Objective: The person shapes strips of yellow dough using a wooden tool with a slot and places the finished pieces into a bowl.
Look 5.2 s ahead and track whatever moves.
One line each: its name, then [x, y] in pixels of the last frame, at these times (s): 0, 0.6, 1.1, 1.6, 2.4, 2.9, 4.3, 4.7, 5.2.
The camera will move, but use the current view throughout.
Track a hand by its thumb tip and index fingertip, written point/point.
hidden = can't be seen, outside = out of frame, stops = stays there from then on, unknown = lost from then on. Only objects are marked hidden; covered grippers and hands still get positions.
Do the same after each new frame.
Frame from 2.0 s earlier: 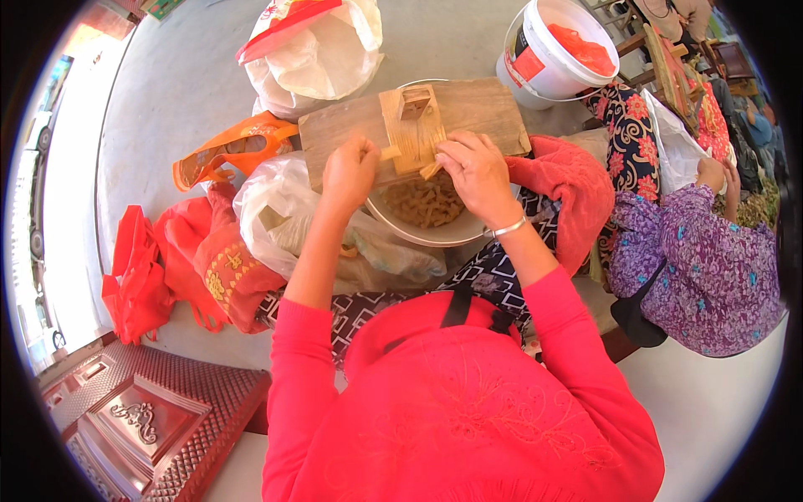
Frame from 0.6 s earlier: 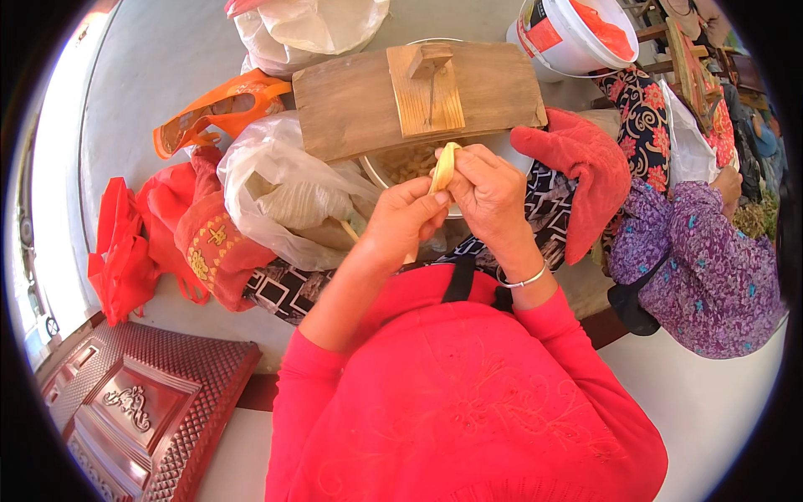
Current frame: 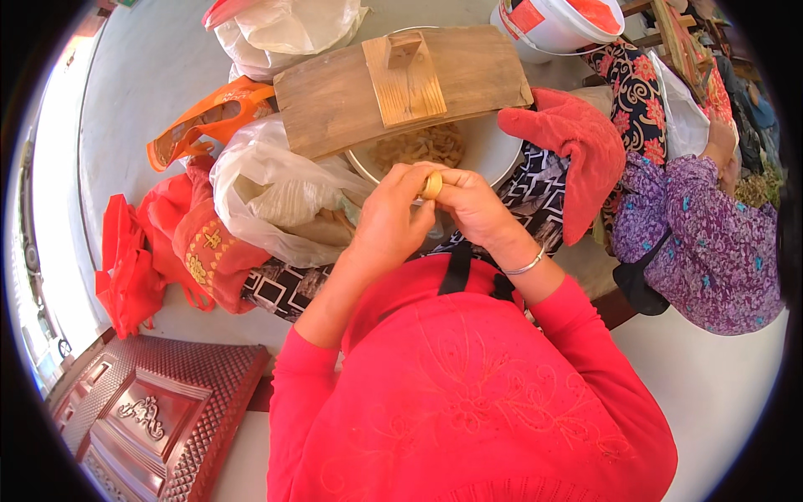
long yellow dough strip: [432, 186] [430, 175] [426, 137] [398, 102] [498, 381] [447, 146] [423, 174] [436, 160] [418, 112]
left hand: [430, 190]/[434, 171] [411, 187]/[407, 183] [408, 143]/[410, 147] [381, 95]/[376, 102] [499, 262]/[488, 267] [453, 172]/[459, 161] [406, 187]/[401, 181] [419, 166]/[413, 165] [395, 116]/[398, 120]
right hand: [428, 183]/[415, 187] [471, 144]/[461, 129] [446, 130]/[441, 130] [432, 92]/[429, 86] [498, 349]/[489, 346] [449, 147]/[440, 128] [464, 144]/[464, 118] [451, 162]/[453, 142] [441, 101]/[437, 104]

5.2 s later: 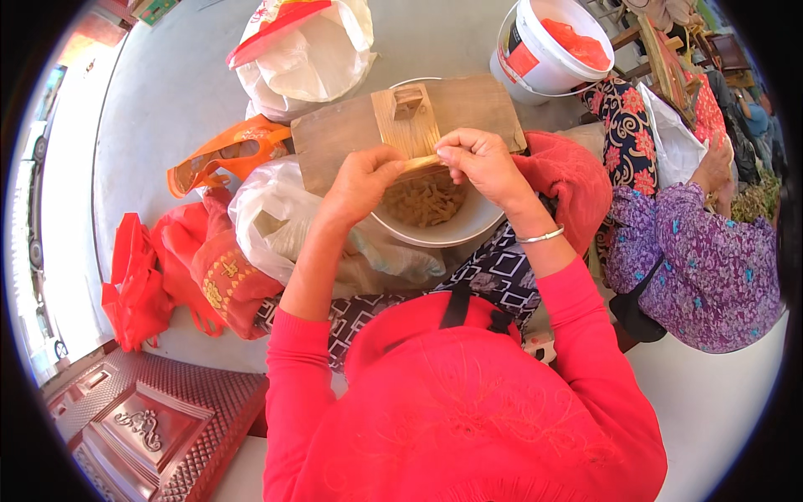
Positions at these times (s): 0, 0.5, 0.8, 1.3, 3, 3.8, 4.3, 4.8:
long yellow dough strip: [420, 162] [393, 144] [353, 151] [332, 279] [419, 274] [415, 241] [422, 238] [428, 201]
left hand: [400, 165]/[403, 168] [376, 144]/[374, 145] [341, 165]/[347, 161] outside/[178, 494] [401, 281]/[411, 262] [414, 242]/[415, 224] [421, 238]/[429, 231] [411, 220]/[409, 218]
right hand: [441, 152]/[438, 154] [437, 140]/[438, 141] [466, 198]/[449, 191] [606, 484]/[572, 487] [412, 275]/[415, 286] [427, 251]/[427, 241] [431, 236]/[436, 236] [446, 194]/[448, 188]

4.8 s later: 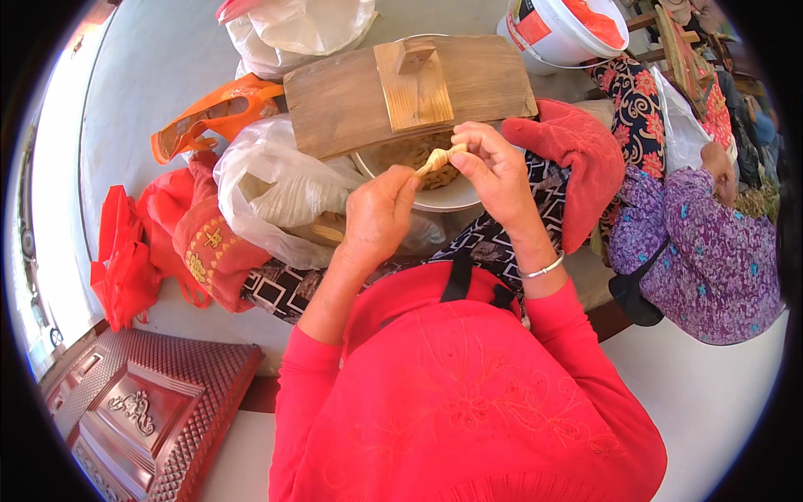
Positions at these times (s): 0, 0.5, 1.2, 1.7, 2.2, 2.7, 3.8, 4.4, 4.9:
long yellow dough strip: [434, 161] [435, 144] [383, 110] [432, 226] [529, 274] [420, 239] [433, 191] [444, 174] [425, 100]
left hand: [414, 181]/[411, 179] [407, 150]/[407, 161] [371, 110]/[367, 113] [404, 233]/[400, 236] [491, 305]/[495, 272] [410, 252]/[412, 247] [423, 219]/[423, 226] [420, 187]/[413, 189] [396, 105]/[401, 104]
right hand: [455, 154]/[457, 148] [460, 130]/[469, 145] [459, 114]/[463, 111] [460, 190]/[464, 198] [492, 301]/[478, 275] [420, 240]/[428, 238] [453, 159]/[447, 155] [464, 174]/[474, 185] [463, 105]/[473, 116]

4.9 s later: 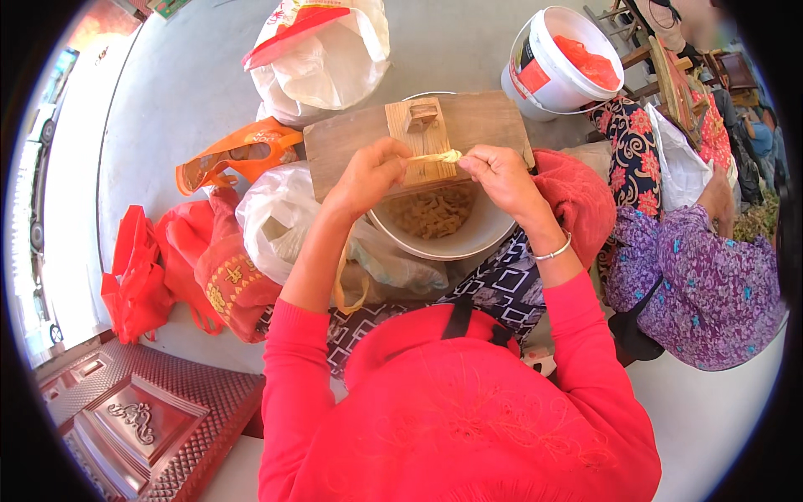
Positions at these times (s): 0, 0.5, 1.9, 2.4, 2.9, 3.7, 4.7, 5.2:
long yellow dough strip: [430, 158] [402, 179] [417, 260] [426, 238] [432, 241] [424, 155] [423, 268] [373, 272]
left hand: [405, 162]/[409, 161] [390, 175]/[388, 179] [409, 267]/[411, 249] [420, 238]/[424, 236] [419, 248]/[416, 243] [402, 157]/[401, 159] [400, 223]/[407, 233] [374, 286]/[376, 280]
right hand: [464, 163]/[474, 173] [463, 185]/[472, 166] [412, 261]/[402, 271] [433, 245]/[432, 239] [442, 223]/[436, 213] [446, 155]/[444, 153] [413, 272]/[396, 271] [381, 276]/[389, 269]

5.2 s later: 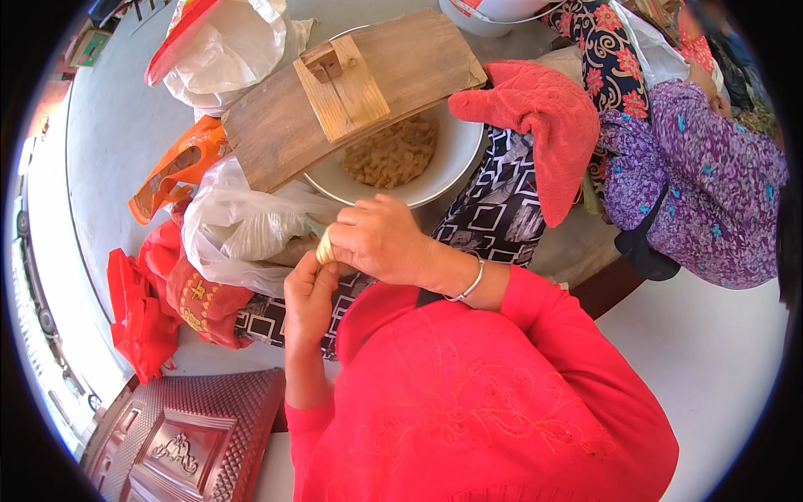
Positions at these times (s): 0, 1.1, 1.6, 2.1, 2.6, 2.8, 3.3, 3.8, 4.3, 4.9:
long yellow dough strip: [326, 246] [378, 195] [389, 218] [377, 190] [310, 165] [313, 183] [370, 193] [368, 189] [357, 196] [360, 195]
left hand: [333, 261]/[335, 253] [367, 210]/[380, 218] [359, 237]/[370, 247] [353, 212]/[352, 204] [313, 183]/[332, 184] [333, 187]/[341, 175] [363, 205]/[355, 203] [371, 198]/[364, 196] [360, 201]/[355, 195] [347, 197]/[342, 190]
right hand: [334, 249]/[341, 239] [386, 190]/[377, 188] [459, 189]/[445, 166] [402, 183]/[395, 160] [377, 265]/[348, 256] [367, 250]/[352, 236] [379, 183]/[381, 191] [370, 167]/[381, 167] [365, 200]/[356, 193] [365, 200]/[348, 195]

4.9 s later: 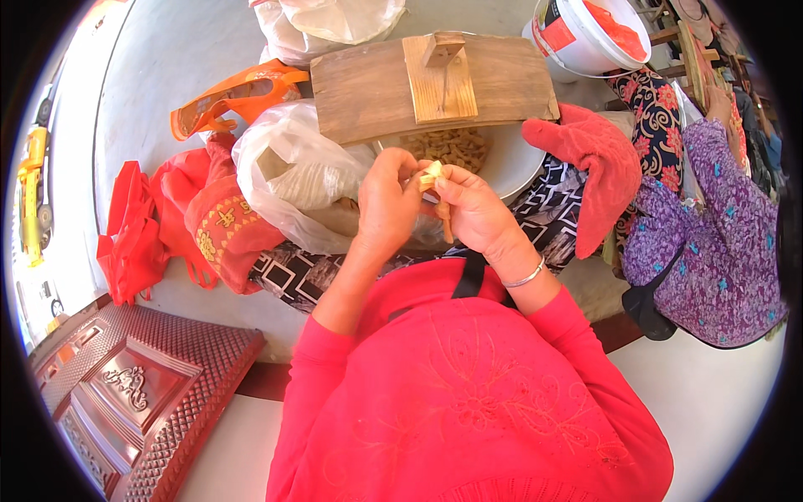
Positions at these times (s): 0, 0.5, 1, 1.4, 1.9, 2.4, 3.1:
long yellow dough strip: [430, 176] [434, 191] [425, 197] [464, 168] [452, 110] [431, 88] [483, 383]
left hand: [414, 174]/[412, 166] [427, 199]/[424, 207] [408, 191]/[405, 169] [446, 176]/[435, 185] [429, 107]/[434, 108] [408, 82]/[412, 85] [435, 368]/[445, 362]
right hand: [438, 180]/[422, 171] [451, 204]/[448, 192] [459, 201]/[459, 196] [475, 172]/[468, 156] [477, 111]/[470, 108] [466, 87]/[463, 83] [474, 166]/[467, 167]

